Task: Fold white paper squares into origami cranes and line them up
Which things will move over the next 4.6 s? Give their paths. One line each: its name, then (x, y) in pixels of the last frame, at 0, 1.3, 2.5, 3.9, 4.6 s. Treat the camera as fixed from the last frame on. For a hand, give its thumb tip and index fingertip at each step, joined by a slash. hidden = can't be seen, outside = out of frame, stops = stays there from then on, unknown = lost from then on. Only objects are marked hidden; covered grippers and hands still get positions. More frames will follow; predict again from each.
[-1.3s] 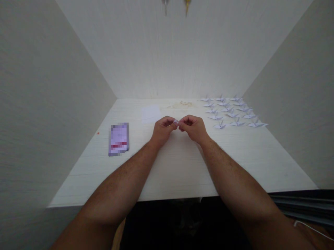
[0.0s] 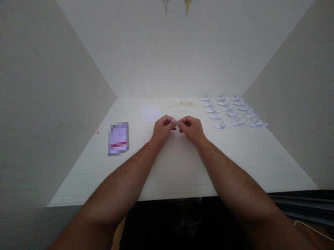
right hand: (178, 123)/(179, 125) (178, 121)/(179, 124) (179, 122)/(180, 126) (182, 123)/(181, 123) (184, 118)/(187, 119)

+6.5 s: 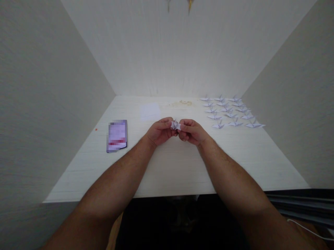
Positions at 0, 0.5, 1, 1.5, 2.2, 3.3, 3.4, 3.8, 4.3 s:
left hand: (173, 123)/(172, 126) (171, 120)/(172, 124) (175, 120)/(177, 124) (177, 121)/(175, 121) (175, 118)/(173, 118) (178, 122)/(173, 123) stops
right hand: (180, 126)/(182, 130) (182, 124)/(186, 129) (178, 124)/(179, 123) (177, 121)/(179, 122) (179, 119)/(181, 120) (175, 124)/(179, 129) stops

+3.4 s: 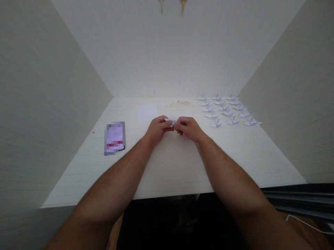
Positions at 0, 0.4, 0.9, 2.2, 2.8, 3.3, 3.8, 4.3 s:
left hand: (174, 122)/(170, 123) (172, 121)/(168, 123) (173, 121)/(170, 123) (175, 122)/(171, 125) (171, 117)/(165, 122) stops
right hand: (173, 124)/(177, 129) (175, 125)/(177, 129) (174, 125)/(177, 129) (173, 124)/(175, 129) (174, 122)/(176, 126) (175, 120)/(179, 124) (178, 119)/(180, 122) (178, 118)/(181, 121)

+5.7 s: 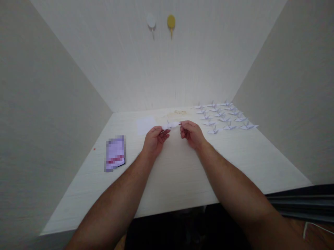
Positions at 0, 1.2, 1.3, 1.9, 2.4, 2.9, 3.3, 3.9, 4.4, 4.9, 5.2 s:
white origami crane: (170, 125) (172, 133) (172, 134) (172, 137) (170, 136) (168, 130) (169, 133) (171, 129) stops
left hand: (162, 127)/(161, 129) (173, 134)/(172, 130) (173, 134)/(172, 132) (172, 136)/(170, 135) (171, 134)/(169, 133) (168, 129)/(162, 131) (166, 128)/(165, 130) (171, 131)/(169, 133) (169, 130)/(168, 134) (172, 130)/(168, 125) (172, 130)/(170, 128)
right hand: (182, 124)/(181, 125) (173, 132)/(176, 135) (173, 134)/(176, 136) (175, 138)/(177, 139) (174, 138)/(176, 140) (170, 138)/(176, 132) (174, 133)/(176, 134) (176, 130)/(178, 132) (175, 130)/(177, 131) (175, 129)/(177, 133) (175, 132)/(175, 134)

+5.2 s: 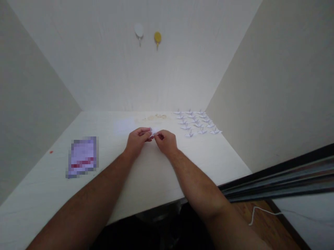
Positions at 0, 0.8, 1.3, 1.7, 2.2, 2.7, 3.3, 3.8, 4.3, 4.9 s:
white origami crane: (153, 133) (219, 138) stops
left hand: (153, 133)/(151, 131) (153, 133)/(153, 132) (152, 132)/(152, 132) (152, 133)/(152, 132) (152, 132)/(152, 133) (152, 132)/(152, 133) (148, 132)/(149, 133) (132, 130)/(133, 130) (128, 132)/(126, 126) (130, 131)/(126, 130)
right hand: (155, 135)/(156, 137) (224, 141)/(222, 143) (225, 140)/(224, 141) (224, 140)/(224, 141) (228, 141)/(226, 142) (182, 151)/(182, 153) (153, 138)/(154, 139) (155, 134)/(156, 135) stops

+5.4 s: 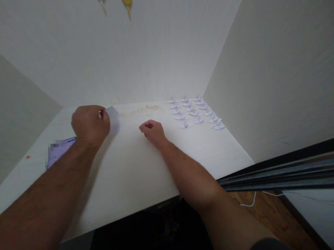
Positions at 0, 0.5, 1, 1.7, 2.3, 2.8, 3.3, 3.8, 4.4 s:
white paper square: (107, 115) (113, 118) (119, 121) (131, 134) (132, 131) (132, 127) (129, 125) stops
right hand: (139, 127)/(142, 128) (136, 127)/(140, 128) (138, 125)/(141, 125) (137, 129)/(146, 133) (140, 126)/(150, 129) (144, 120)/(148, 127) (147, 124)/(146, 117) (142, 132)/(138, 115) (136, 135)/(136, 129)

